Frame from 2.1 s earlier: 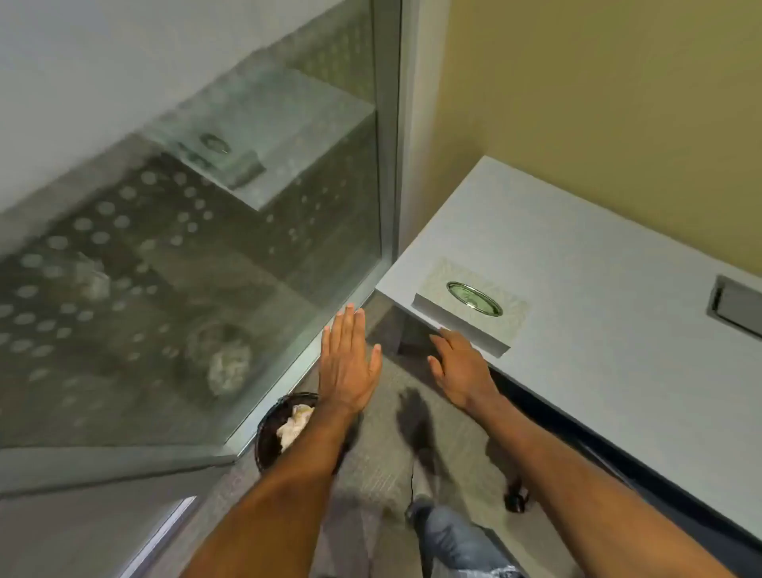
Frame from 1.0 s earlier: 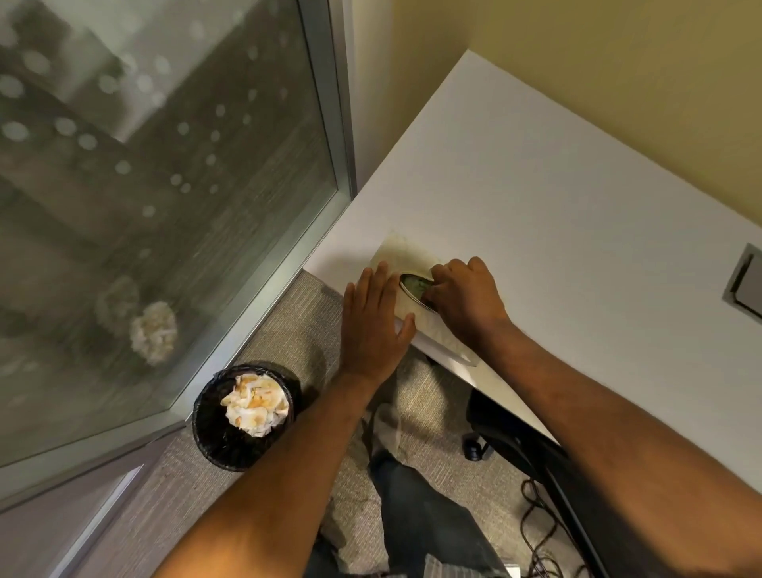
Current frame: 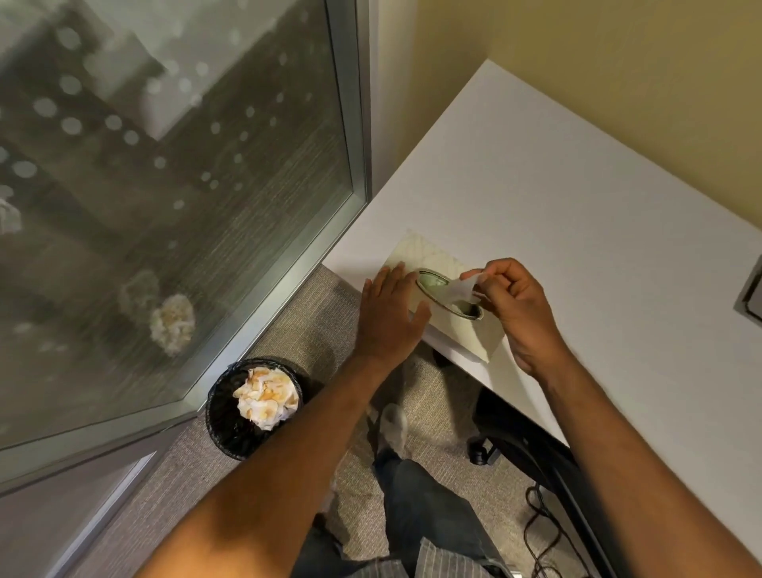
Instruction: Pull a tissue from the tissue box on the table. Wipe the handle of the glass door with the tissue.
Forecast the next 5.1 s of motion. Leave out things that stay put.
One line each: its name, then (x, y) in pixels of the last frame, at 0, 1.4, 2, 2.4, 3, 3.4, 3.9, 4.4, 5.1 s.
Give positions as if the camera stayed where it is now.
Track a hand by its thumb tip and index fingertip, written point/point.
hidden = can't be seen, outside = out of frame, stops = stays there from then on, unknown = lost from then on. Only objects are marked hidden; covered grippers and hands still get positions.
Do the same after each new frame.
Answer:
white paper tissue: (460, 290) outside outside outside outside outside outside outside outside
left hand: (427, 300)/(415, 269) outside outside outside outside unknown
right hand: (479, 280)/(479, 278) outside outside outside outside outside outside outside outside

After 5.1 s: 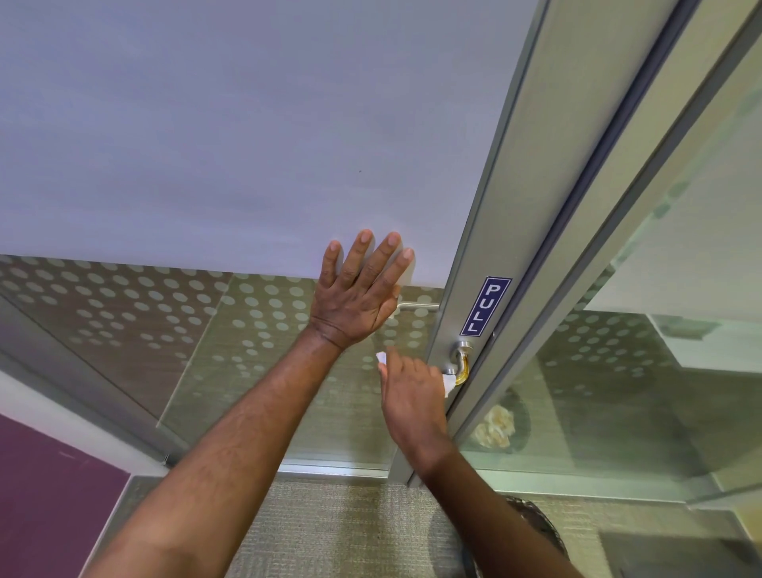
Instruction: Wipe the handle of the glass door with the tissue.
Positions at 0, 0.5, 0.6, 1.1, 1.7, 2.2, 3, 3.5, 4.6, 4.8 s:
white paper tissue: (436, 379) (442, 378) (445, 379) (421, 383) (422, 368) (409, 381) (447, 371) (458, 370) stops
right hand: (387, 365)/(391, 358) (383, 348)/(391, 365) (384, 343)/(391, 366) (423, 387)/(421, 375) (394, 358)/(397, 369) (423, 392)/(407, 366) (460, 362)/(451, 360) (473, 351)/(455, 360) (472, 349)/(457, 359) (468, 354)/(457, 358)

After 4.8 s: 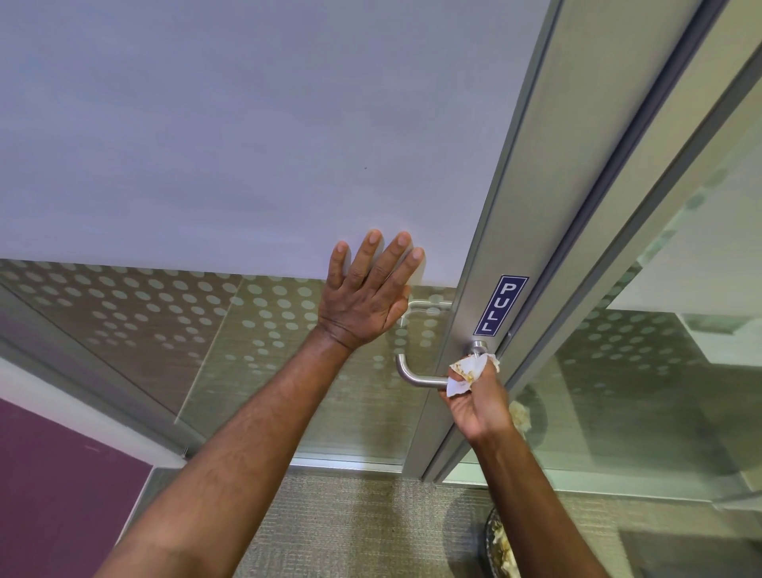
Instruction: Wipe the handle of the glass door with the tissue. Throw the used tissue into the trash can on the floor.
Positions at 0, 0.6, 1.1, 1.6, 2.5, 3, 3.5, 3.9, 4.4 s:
white paper tissue: (468, 372) (461, 370) (471, 373) (466, 373) (388, 359) (382, 371) (406, 374) (454, 385) (552, 443)
left hand: (402, 282)/(411, 242) (401, 282)/(410, 243) (401, 281)/(409, 242) (403, 284)/(410, 243) (402, 283)/(409, 243) (402, 282)/(408, 243) (401, 284)/(408, 243) (411, 296)/(411, 249) (501, 367)/(496, 318)
right hand: (482, 354)/(471, 359) (472, 364)/(466, 372) (475, 351)/(470, 357) (466, 375)/(456, 360) (390, 358)/(401, 358) (404, 371)/(399, 355) (451, 396)/(426, 358) (481, 409)/(464, 364) (565, 424)/(548, 421)

